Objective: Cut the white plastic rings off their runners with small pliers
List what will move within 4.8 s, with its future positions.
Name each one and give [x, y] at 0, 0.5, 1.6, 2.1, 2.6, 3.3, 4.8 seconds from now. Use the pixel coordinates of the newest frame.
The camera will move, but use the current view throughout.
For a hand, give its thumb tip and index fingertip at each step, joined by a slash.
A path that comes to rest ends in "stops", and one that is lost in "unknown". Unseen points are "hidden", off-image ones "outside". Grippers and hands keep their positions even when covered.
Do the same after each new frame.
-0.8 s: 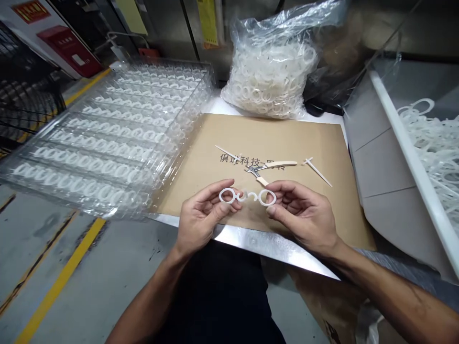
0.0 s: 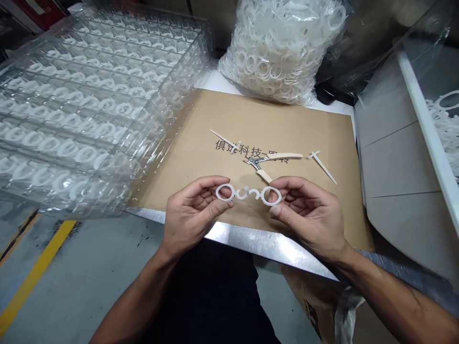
white plastic rings on runner: [248, 194] [249, 193] [253, 187] [222, 175] [221, 156] [234, 162] [241, 165]
small white-handled pliers: [265, 163] [265, 163] [265, 163] [269, 170] [266, 195] [249, 195] [251, 195]
left hand: [230, 200]/[227, 181] [229, 200]/[226, 181] [236, 201]/[234, 181] [207, 184]/[209, 172] [209, 171]/[207, 160] [220, 179]/[217, 165] [223, 180]/[222, 168]
right hand: [266, 205]/[270, 188] [266, 205]/[270, 188] [272, 196]/[269, 180] [276, 185]/[273, 162] [275, 199]/[265, 202] [256, 200]/[251, 214] [258, 199]/[249, 210]

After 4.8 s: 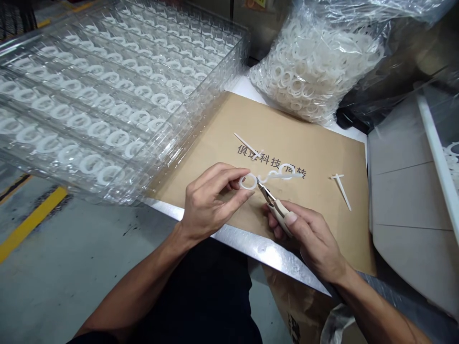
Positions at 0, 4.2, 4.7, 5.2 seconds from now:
white plastic rings on runner: [271, 175] [262, 192] stops
small white-handled pliers: [276, 206] [307, 178] stops
right hand: [282, 211]/[267, 219] [312, 188]/[311, 172] [310, 189]/[305, 173] [322, 189]/[318, 176]

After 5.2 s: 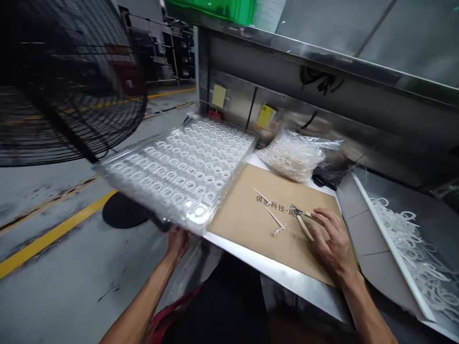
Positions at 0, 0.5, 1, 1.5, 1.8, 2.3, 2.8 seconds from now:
empty clear plastic tray: hidden [168, 268] [165, 262] [163, 259] [167, 257] [166, 255] [171, 254]
right hand: [315, 226]/[310, 217] outside/[199, 330] [185, 307]/[183, 289] [187, 300]/[187, 285] [192, 291]/[190, 282] [195, 290]/[193, 277] [185, 297]/[189, 284]

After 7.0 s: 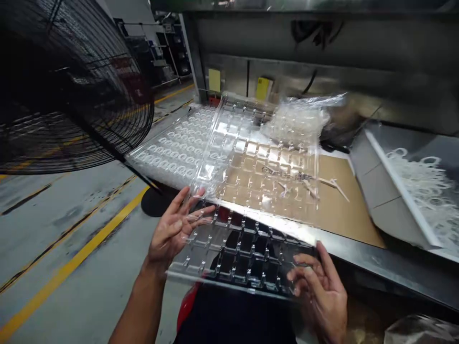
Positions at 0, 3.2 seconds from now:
empty clear plastic tray: [255, 191] [190, 173]
left hand: [184, 217]/[189, 187] [114, 187]/[127, 166]

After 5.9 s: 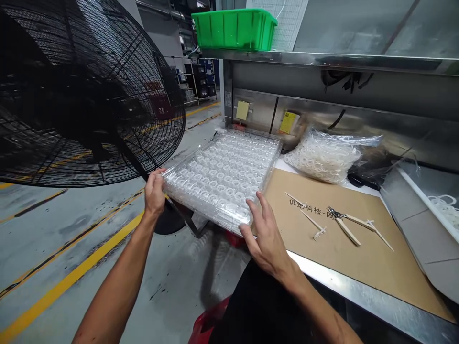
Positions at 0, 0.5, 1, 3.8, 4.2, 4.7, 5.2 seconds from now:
right hand: [244, 224]/[246, 202] [270, 162]/[272, 151] [271, 143]/[273, 140] [316, 176]/[314, 163] [321, 238]/[313, 236] [319, 224]/[308, 213] [346, 240]/[347, 222]

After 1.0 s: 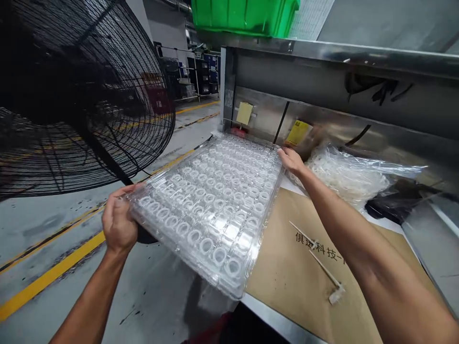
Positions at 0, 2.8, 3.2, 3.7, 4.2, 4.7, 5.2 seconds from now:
white plastic rings on runner: [335, 290] [335, 290] [335, 290] [335, 290] [335, 290] [334, 285] [348, 290]
small white-handled pliers: [364, 269] [364, 269] [364, 269] [364, 269] [359, 266] [359, 274] [391, 267]
empty clear plastic tray: [215, 201] [211, 188] stops
left hand: [124, 198]/[134, 188] [116, 231]/[114, 217] [190, 316]/[187, 298] outside outside/[274, 319] [303, 272]/[300, 268] [319, 285]/[317, 284]
right hand: [275, 155]/[277, 151] [338, 215]/[333, 193] [339, 304]/[328, 297] [337, 281]/[321, 261] [367, 299]/[366, 269] [365, 284]/[360, 267] [405, 283]/[382, 258]

